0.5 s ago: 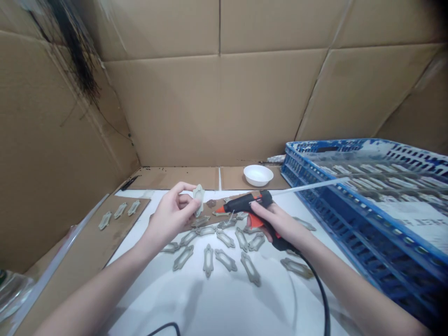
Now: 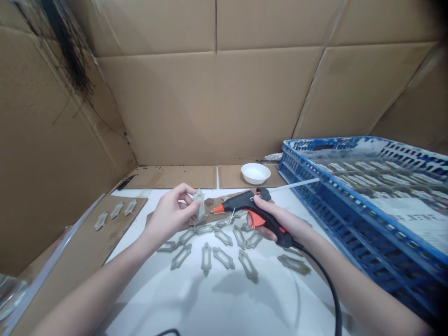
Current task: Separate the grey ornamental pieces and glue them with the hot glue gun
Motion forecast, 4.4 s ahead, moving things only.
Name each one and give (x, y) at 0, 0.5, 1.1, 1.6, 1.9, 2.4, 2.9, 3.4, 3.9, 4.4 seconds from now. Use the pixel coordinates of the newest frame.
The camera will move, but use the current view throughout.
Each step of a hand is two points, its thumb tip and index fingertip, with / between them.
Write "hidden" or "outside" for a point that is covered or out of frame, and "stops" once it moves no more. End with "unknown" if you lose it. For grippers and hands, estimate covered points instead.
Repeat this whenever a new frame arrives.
black and orange hot glue gun: (248, 202) (245, 205) (244, 207) (245, 208) (243, 210) (243, 213) (242, 219) (242, 224) (260, 189) (254, 191)
grey ornamental piece: (199, 204) (203, 210) (203, 212) (204, 212) (205, 212) (208, 214) (210, 215) (214, 216) (202, 197) (191, 194)
left hand: (203, 202)/(198, 199) (205, 208)/(200, 207) (206, 212)/(199, 211) (206, 215)/(198, 213) (206, 215)/(199, 213) (208, 217)/(201, 215) (209, 219)/(204, 218) (210, 221)/(207, 219) (197, 198)/(186, 201) (189, 194)/(179, 198)
right hand: (254, 196)/(249, 225) (249, 201)/(251, 227) (247, 204)/(255, 229) (245, 208)/(258, 229) (243, 212)/(256, 230) (241, 218)/(255, 237) (240, 227)/(245, 240) (239, 233)/(239, 238) (259, 192)/(260, 213) (263, 186)/(251, 215)

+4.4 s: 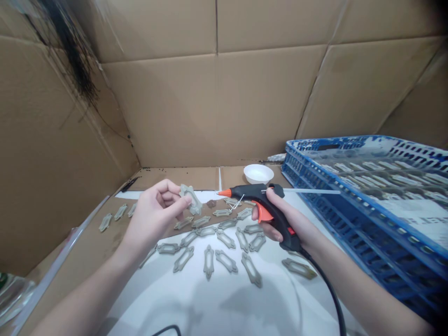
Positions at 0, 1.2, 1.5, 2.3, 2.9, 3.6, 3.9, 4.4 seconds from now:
black and orange hot glue gun: (256, 193) (254, 197) (253, 197) (253, 196) (253, 194) (246, 223) (243, 228) (241, 231)
grey ornamental piece: (191, 199) (112, 204) stops
grey ornamental piece: hidden (192, 208) (192, 208) (196, 204) (201, 200) (206, 209) stops
left hand: (191, 197)/(181, 201) (118, 199)/(115, 201) (121, 192)/(120, 193) (195, 207)/(194, 206) (200, 205)/(199, 206) (210, 212)/(204, 212) stops
right hand: (266, 188)/(253, 218) (259, 193)/(249, 223) (260, 193)/(249, 222) (260, 191)/(249, 217) (261, 191)/(249, 217) (244, 235)/(249, 228) (241, 240)/(246, 229) (241, 240)/(246, 232)

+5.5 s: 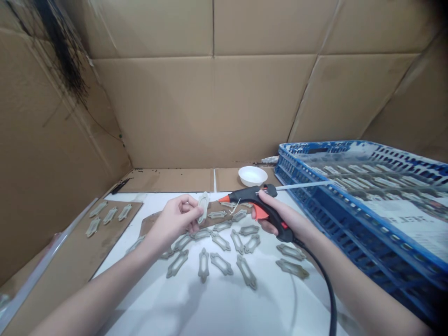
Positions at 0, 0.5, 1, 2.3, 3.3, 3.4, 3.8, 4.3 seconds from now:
black and orange hot glue gun: (252, 195) (246, 203) (242, 208) (241, 212) (240, 215) (240, 216) (243, 213) (258, 187)
grey ornamental piece: (203, 206) (203, 208) (205, 212) (209, 213) (210, 215) (210, 215) (201, 205) (187, 192)
left hand: (206, 208)/(198, 213) (205, 209)/(201, 206) (206, 214)/(198, 218) (208, 218)/(200, 221) (210, 220)/(202, 224) (210, 221)/(202, 224) (202, 206)/(194, 213) (185, 192)/(178, 199)
right hand: (258, 191)/(254, 218) (250, 200)/(248, 227) (246, 205)/(250, 231) (241, 213)/(253, 236) (239, 220)/(254, 237) (239, 221)/(255, 239) (244, 222)/(252, 232) (267, 186)/(251, 209)

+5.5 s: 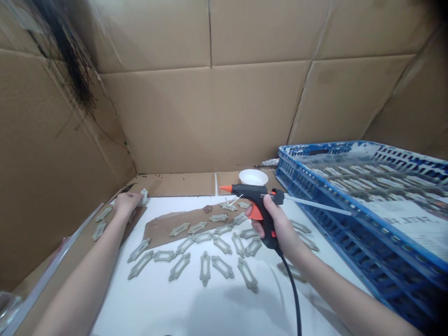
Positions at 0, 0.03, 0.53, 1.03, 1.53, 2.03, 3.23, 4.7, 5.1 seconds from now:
black and orange hot glue gun: (255, 194) (255, 194) (255, 194) (258, 192) (258, 192) (252, 215) (243, 238) (234, 246) (237, 230)
grey ornamental piece: (180, 229) (180, 229) (180, 229) (183, 226) (193, 207) (200, 213) (196, 213) stops
left hand: (143, 193)/(137, 199) (144, 194)/(139, 199) (167, 191)/(164, 197) (178, 233)/(182, 230) (194, 211)/(197, 211) (209, 214)/(209, 212) (202, 215)/(206, 211) (203, 222)/(208, 208) (199, 218)/(204, 207)
right hand: (265, 196)/(247, 214) (266, 196)/(247, 214) (265, 195)/(249, 214) (269, 194)/(252, 212) (271, 194)/(252, 213) (248, 225)/(254, 230) (240, 248)/(241, 236) (240, 245)/(240, 245) (238, 234)/(244, 236)

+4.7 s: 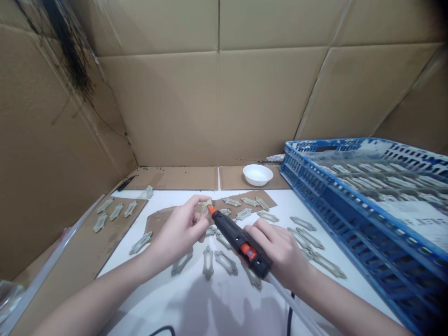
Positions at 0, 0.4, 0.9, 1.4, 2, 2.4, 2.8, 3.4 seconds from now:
black and orange hot glue gun: (241, 243) (243, 226) (257, 194) (252, 200) (249, 207) (247, 209) stops
grey ornamental piece: (205, 209) (204, 207) (199, 198) (203, 205) (205, 211) stops
left hand: (208, 217)/(213, 203) (204, 214)/(209, 201) (203, 200)/(199, 204) (205, 205)/(203, 198) (207, 211)/(203, 208) (206, 214)/(202, 211) (206, 216)/(202, 213) (209, 217)/(203, 214)
right hand: (247, 242)/(246, 242) (244, 230)/(249, 233) (263, 189)/(259, 215) (258, 196)/(253, 226) (253, 203)/(251, 234) (251, 207)/(257, 234) (248, 209)/(258, 233) (247, 212)/(257, 237)

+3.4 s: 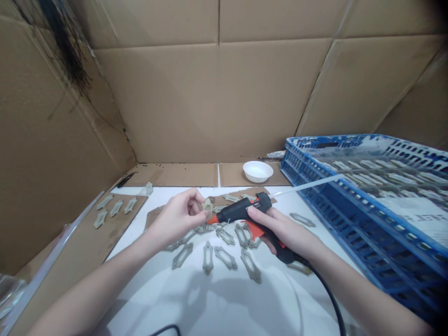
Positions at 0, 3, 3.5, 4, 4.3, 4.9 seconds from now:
black and orange hot glue gun: (246, 208) (257, 188) (261, 186) (260, 186) (261, 186) (249, 219)
grey ornamental piece: (207, 209) (140, 195) stops
grey ornamental piece: (201, 219) (201, 219) (201, 219) (201, 216) (207, 203) (210, 198)
left hand: (208, 213)/(202, 210) (141, 186)/(138, 186) (194, 219)/(189, 219) (194, 219)/(200, 218) (206, 204)/(203, 209) (213, 200)/(212, 200)
right hand: (247, 208)/(257, 233) (264, 185)/(251, 209) (267, 184)/(252, 207) (265, 185)/(252, 207) (264, 188)/(255, 207) (247, 230)/(250, 222)

